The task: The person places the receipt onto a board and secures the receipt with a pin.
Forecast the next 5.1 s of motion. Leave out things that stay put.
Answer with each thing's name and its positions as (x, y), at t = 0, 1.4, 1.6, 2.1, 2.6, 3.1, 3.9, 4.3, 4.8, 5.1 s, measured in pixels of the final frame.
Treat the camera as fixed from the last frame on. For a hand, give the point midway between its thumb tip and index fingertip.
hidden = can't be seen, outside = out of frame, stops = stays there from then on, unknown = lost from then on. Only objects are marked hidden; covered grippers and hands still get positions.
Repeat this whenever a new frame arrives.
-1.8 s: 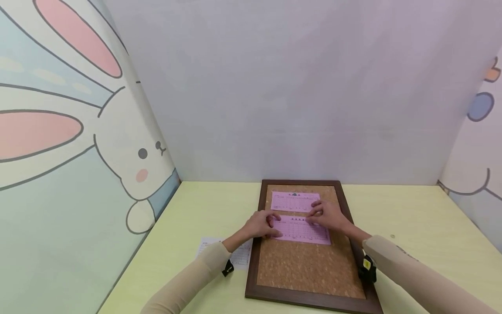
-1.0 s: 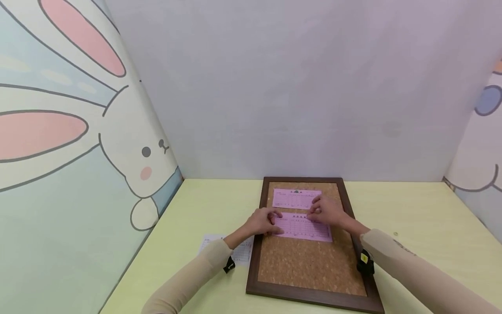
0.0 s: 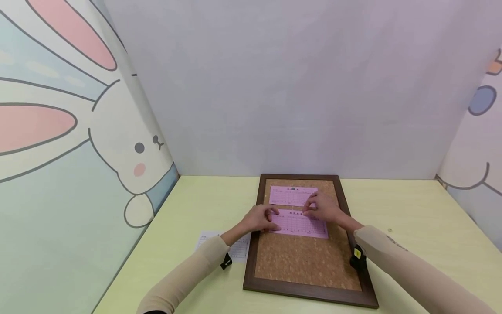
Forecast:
left hand: (280, 224) (279, 224) (280, 224) (279, 225) (279, 225) (279, 225) (254, 223) (236, 229) (207, 234) (199, 245)
right hand: (308, 216) (306, 215) (307, 215) (307, 215) (307, 215) (307, 214) (312, 213) (306, 217) (296, 216) (290, 219)

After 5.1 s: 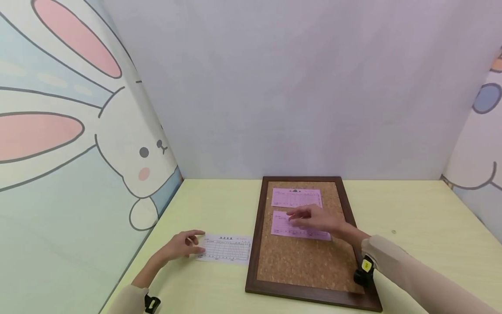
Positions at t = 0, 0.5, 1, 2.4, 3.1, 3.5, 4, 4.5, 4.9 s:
white paper receipt: (225, 249) (225, 249) (223, 249) (218, 250) (206, 234) (222, 234) (240, 236) (257, 235) (268, 238)
left hand: (202, 247) (201, 250) (205, 251) (196, 246) (184, 238) (201, 236) (216, 234) (232, 235) (243, 239)
right hand: (291, 221) (282, 227) (279, 228) (278, 228) (261, 229) (254, 231) (268, 228) (285, 229) (296, 231)

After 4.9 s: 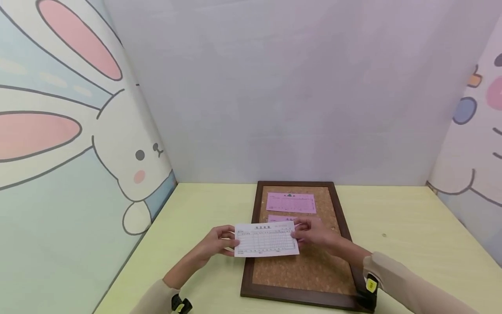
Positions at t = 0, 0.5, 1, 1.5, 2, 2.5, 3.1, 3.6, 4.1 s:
white paper receipt: (266, 239) (279, 244) (289, 249) (292, 257) (293, 260) stops
left hand: (240, 242) (253, 245) (260, 248) (263, 251) (266, 253) (267, 261) stops
right hand: (292, 234) (303, 239) (314, 245) (318, 252) (320, 255) (319, 258) (320, 261) (329, 249) (349, 232)

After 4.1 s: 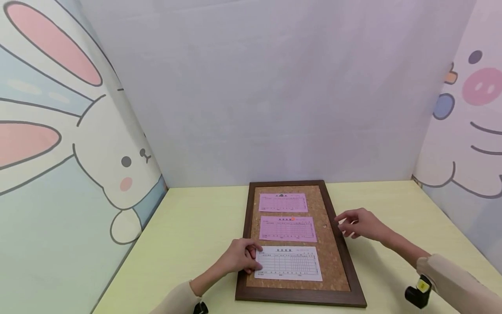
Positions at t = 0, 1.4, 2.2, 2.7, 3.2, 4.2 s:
metallic thumbtack: (374, 229) (374, 229) (373, 230) (374, 230) (362, 228) (315, 233)
right hand: (341, 229) (382, 227) (378, 233) (379, 233) (368, 232) (317, 239)

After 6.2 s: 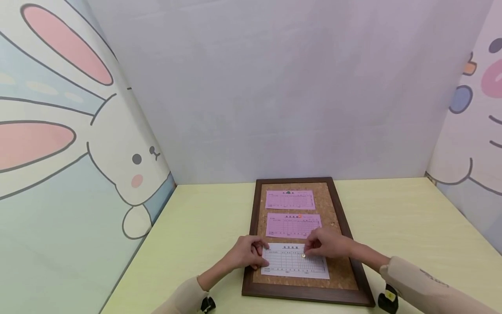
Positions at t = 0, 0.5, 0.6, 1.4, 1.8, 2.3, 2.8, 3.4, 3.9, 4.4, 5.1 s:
metallic thumbtack: (304, 256) (303, 257) (303, 257) (301, 253) (298, 251) (295, 244) stops
right hand: (306, 259) (304, 262) (304, 261) (302, 257) (299, 256) (296, 249) stops

